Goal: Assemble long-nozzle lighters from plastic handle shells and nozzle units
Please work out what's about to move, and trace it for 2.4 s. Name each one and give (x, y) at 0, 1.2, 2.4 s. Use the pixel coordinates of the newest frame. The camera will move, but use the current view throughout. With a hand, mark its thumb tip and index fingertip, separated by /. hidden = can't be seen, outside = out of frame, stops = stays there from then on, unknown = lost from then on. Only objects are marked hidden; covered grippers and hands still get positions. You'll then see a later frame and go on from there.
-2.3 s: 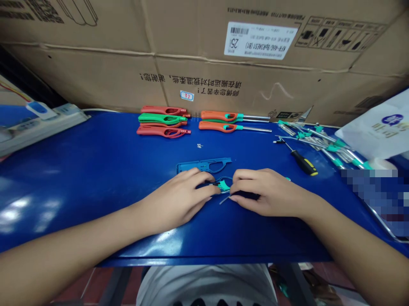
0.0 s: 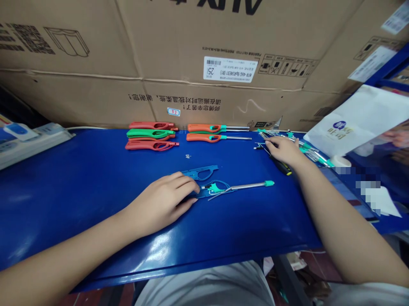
small metal and white igniter part: (267, 142) (200, 182) (201, 191)
left hand: (196, 198)/(198, 196) (206, 189)/(211, 187) (207, 200)/(203, 194)
right hand: (267, 141)/(262, 143) (210, 193)/(210, 186) (220, 199)/(213, 195)

